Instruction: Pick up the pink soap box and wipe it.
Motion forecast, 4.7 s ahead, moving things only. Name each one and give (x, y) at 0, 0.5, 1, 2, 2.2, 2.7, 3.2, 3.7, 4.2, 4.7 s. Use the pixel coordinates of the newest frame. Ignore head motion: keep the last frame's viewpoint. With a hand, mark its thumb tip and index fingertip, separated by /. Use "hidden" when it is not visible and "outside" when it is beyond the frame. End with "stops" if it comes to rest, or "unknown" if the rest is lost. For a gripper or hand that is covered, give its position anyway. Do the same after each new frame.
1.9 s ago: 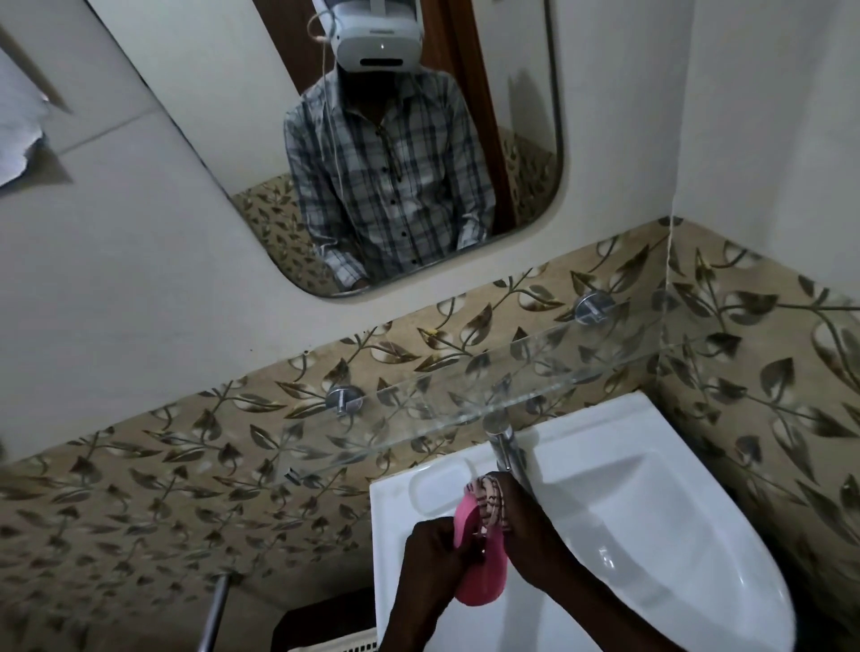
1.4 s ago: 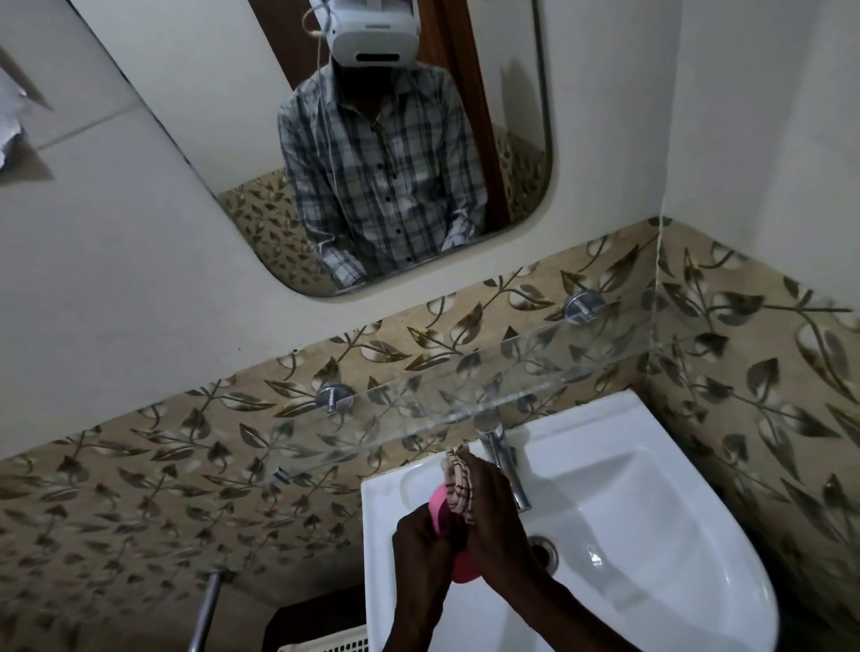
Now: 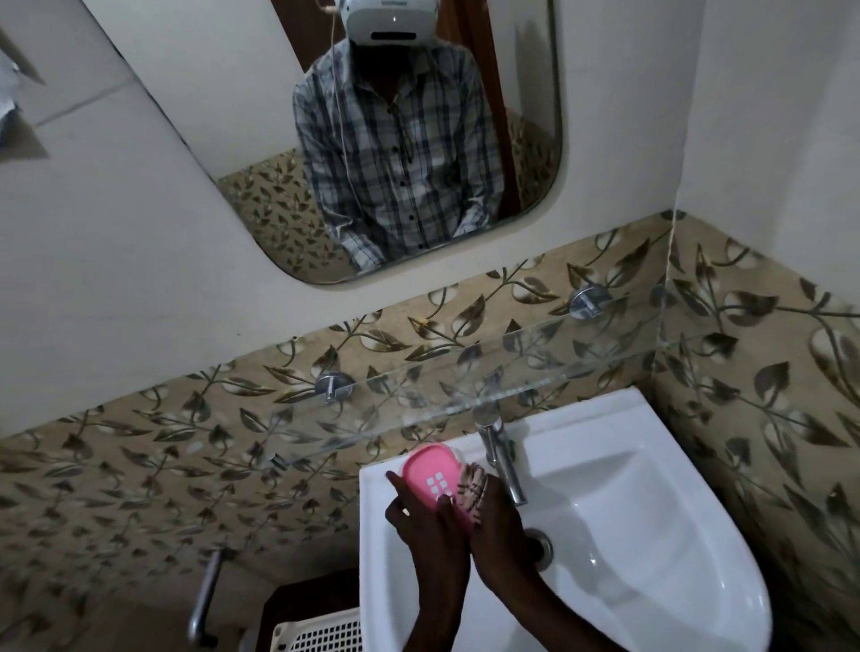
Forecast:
pink soap box base: (441, 485) (426, 524) (436, 550) (427, 521) (439, 540) (448, 539) (424, 517) (429, 525) (435, 545) (407, 500)
pink plaid towel: (472, 493) (487, 511) (443, 546) (454, 531) (481, 515) (456, 502) (454, 514) (459, 504) (416, 502) (415, 544)
left hand: (442, 496)/(397, 474) (414, 484)/(450, 505) (446, 511)/(477, 519) (414, 492)/(458, 504) (428, 502)/(468, 519) (433, 495)/(470, 508) (406, 485)/(436, 486) (401, 491)/(442, 501) (416, 504)/(443, 506) (381, 478)/(426, 491)
right hand: (463, 492)/(458, 493) (489, 501)/(477, 476) (451, 524)/(436, 504) (454, 535)/(428, 525) (474, 511)/(464, 516) (467, 512)/(446, 489) (470, 499)/(452, 481) (473, 509)/(450, 469) (432, 505)/(414, 473) (453, 570)/(405, 524)

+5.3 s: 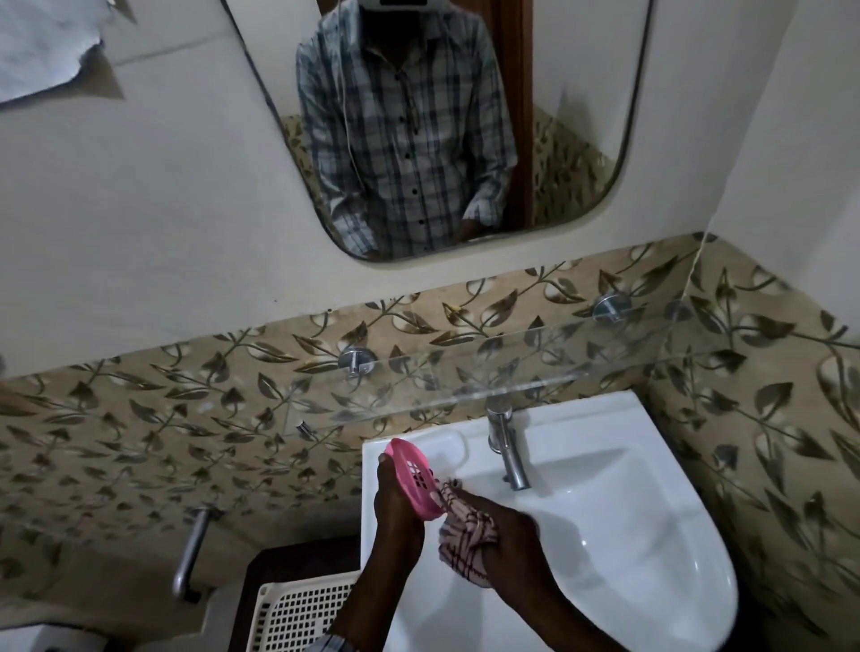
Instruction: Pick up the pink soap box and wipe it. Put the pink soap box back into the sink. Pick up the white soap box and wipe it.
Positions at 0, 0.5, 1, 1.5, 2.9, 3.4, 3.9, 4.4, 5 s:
pink soap box base: (415, 479) (562, 422) (558, 424) (555, 430) stops
white soap box lid with floral label: (435, 453) (435, 453) (435, 453) (435, 453) (459, 491) (479, 498) (498, 486) (489, 487) (481, 494)
pink plaid towel: (465, 535) (605, 483) (594, 483) (599, 485) (559, 473) (572, 482) (573, 482) (579, 492) (533, 490)
left hand: (394, 452)/(418, 456) (584, 438)/(552, 402) (578, 440)/(556, 393) (562, 425)/(562, 394) (467, 529)/(442, 457) (466, 523)/(487, 449) (483, 516)/(498, 457) (486, 521)/(488, 454) (486, 481)/(475, 441)
right hand: (476, 526)/(453, 490) (604, 485)/(608, 460) (601, 486)/(601, 464) (604, 488)/(605, 469) (568, 478)/(567, 459) (581, 485)/(580, 462) (579, 484)/(574, 460) (586, 481)/(575, 468) (532, 480)/(525, 463)

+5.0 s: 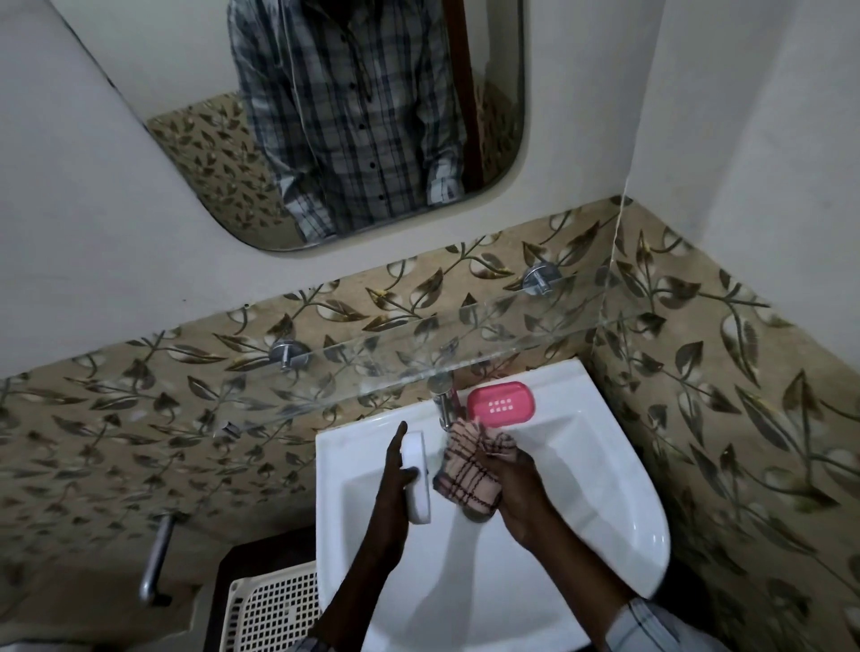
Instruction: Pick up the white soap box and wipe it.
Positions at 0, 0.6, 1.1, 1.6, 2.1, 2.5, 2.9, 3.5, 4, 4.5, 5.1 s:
white soap box lid with floral label: (417, 477) (419, 467) (414, 470) (406, 485) (403, 467) (401, 481) (388, 480) (400, 489) (404, 465) (415, 480) (406, 499)
pink plaid towel: (472, 467) (437, 484) (444, 486) (432, 462) (425, 474) (418, 448) (408, 476) (407, 475) (434, 467) (428, 461) (425, 494)
left hand: (422, 463)/(413, 424) (404, 428)/(433, 449) (405, 445)/(407, 425) (373, 432)/(422, 464) (386, 450)/(389, 428) (365, 465)/(391, 457) (380, 443)/(403, 440) (371, 441)/(422, 465) (405, 462)/(378, 422) (362, 435)/(419, 433) (377, 442)/(437, 461)
right hand: (470, 457)/(464, 441) (434, 481)/(424, 466) (434, 466)/(422, 452) (421, 483)/(417, 459) (412, 457)/(402, 448) (394, 473)/(400, 444) (388, 467)/(380, 461) (405, 512)/(391, 465) (402, 464)/(403, 449) (418, 469)/(413, 440) (460, 496)/(414, 501)

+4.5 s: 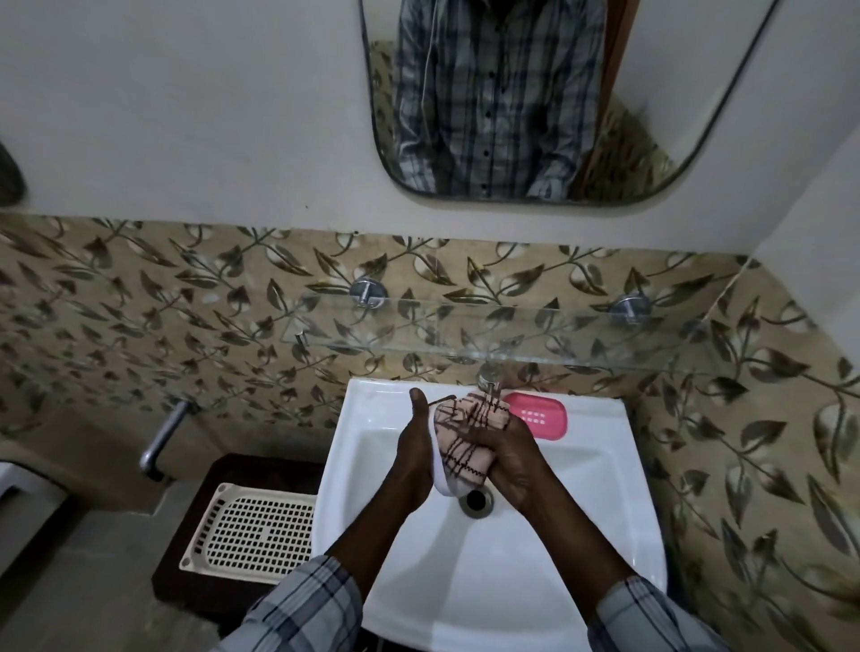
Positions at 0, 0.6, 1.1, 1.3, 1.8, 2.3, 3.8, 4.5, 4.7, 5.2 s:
white soap box lid with floral label: (446, 450) (432, 464) (448, 460) (440, 465) (448, 455) (465, 479) (448, 444) (439, 409) (440, 398) (437, 407)
pink plaid towel: (469, 437) (455, 466) (451, 459) (447, 477) (488, 451) (475, 433) (460, 414) (468, 424) (469, 421) (480, 405)
left hand: (414, 390)/(463, 410) (422, 403)/(476, 440) (439, 397)/(477, 435) (440, 399)/(474, 439) (450, 397)/(481, 425) (459, 437)/(462, 418) (442, 424)/(436, 427) (443, 391)/(431, 383) (417, 370)/(429, 372) (426, 391)/(430, 401)
right hand: (459, 439)/(459, 413) (487, 481)/(444, 468) (463, 463)/(441, 455) (461, 469)/(445, 470) (481, 422)/(476, 433) (471, 428)/(466, 418) (484, 421)/(463, 399) (475, 419)/(468, 424) (476, 405)/(481, 404) (465, 421)/(482, 399)

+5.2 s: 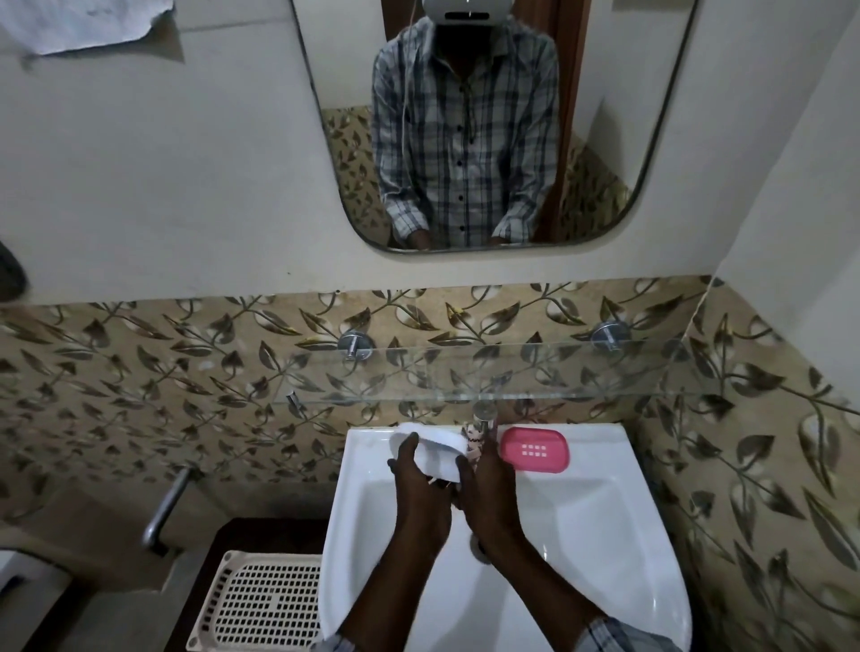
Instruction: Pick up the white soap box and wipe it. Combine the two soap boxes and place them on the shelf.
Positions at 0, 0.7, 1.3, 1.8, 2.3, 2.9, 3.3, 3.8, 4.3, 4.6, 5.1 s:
pink soap box base: (533, 450) (533, 450) (533, 450) (533, 450) (533, 450) (531, 451) (560, 445) (486, 473) (476, 471) (476, 470) (482, 465)
white soap box lid with floral label: (433, 453) (427, 473) (368, 454) (391, 475) (439, 459) (411, 475) (421, 465) (466, 476) (459, 473) (460, 471) (466, 466)
pink plaid towel: (474, 446) (433, 436) (428, 494) (421, 438) (419, 446) stops
left hand: (419, 438)/(425, 446) (419, 437)/(448, 436) (354, 437)/(384, 429) (375, 461)/(399, 453) (451, 446)/(442, 428) (411, 442)/(429, 448) (436, 444)/(443, 443) (485, 462)/(482, 446) (470, 454)/(471, 443) (478, 459)/(474, 439) (486, 446)/(477, 430)
right hand: (461, 464)/(477, 439) (430, 448)/(430, 429) (440, 465)/(418, 470) (424, 453)/(414, 462) (450, 465)/(441, 428) (540, 493)/(537, 441) (564, 450)/(564, 434) (490, 455)/(479, 448) (480, 441)/(466, 439) (484, 450)/(470, 446) (489, 438)/(472, 434)

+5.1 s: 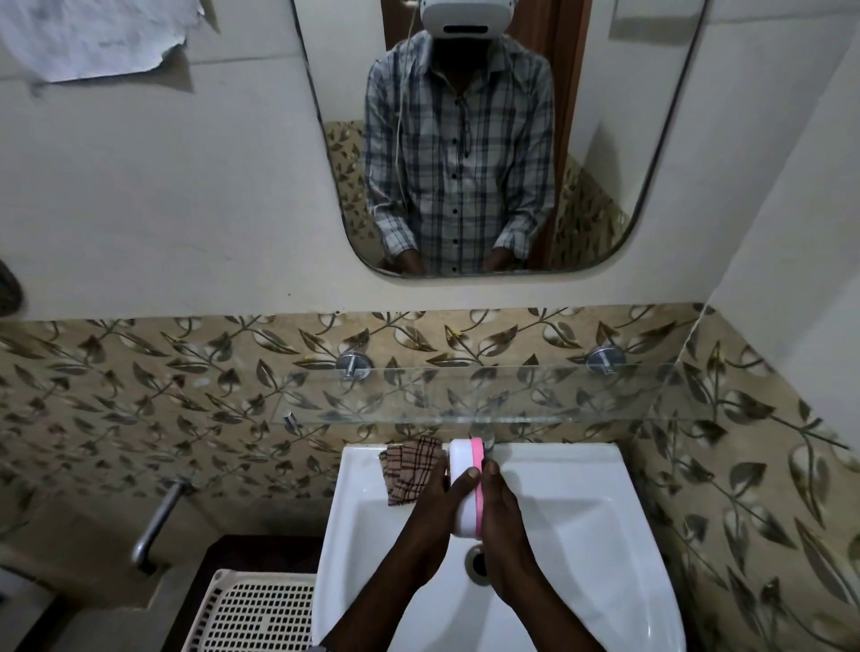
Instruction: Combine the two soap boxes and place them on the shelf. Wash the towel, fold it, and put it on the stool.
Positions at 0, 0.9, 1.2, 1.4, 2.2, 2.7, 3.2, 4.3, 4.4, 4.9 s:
pink soap box base: (478, 488) (484, 476) (477, 444) (476, 393) stops
white soap box lid with floral label: (462, 488) (475, 485) (477, 449) (476, 385) (477, 377) stops
pink plaid towel: (411, 469) (411, 469) (411, 469) (411, 469) (411, 469) (411, 465) (401, 468) (447, 488) (441, 490) (425, 504)
left hand: (483, 470)/(474, 453) (452, 466)/(450, 467) (450, 444)/(433, 428) (451, 380)/(440, 377) (438, 361)/(431, 376) (396, 476)/(391, 490) (413, 475)/(416, 479) (440, 497)/(448, 466) (430, 497)/(441, 467) (406, 513)/(412, 506)
right hand: (486, 462)/(469, 457) (484, 516)/(508, 483) (501, 459)/(520, 428) (501, 386)/(511, 379) (508, 364)/(518, 381) (438, 473)/(425, 456) (421, 485)/(411, 464) (474, 475)/(446, 480) (459, 483)/(444, 479) (462, 497)/(456, 483)

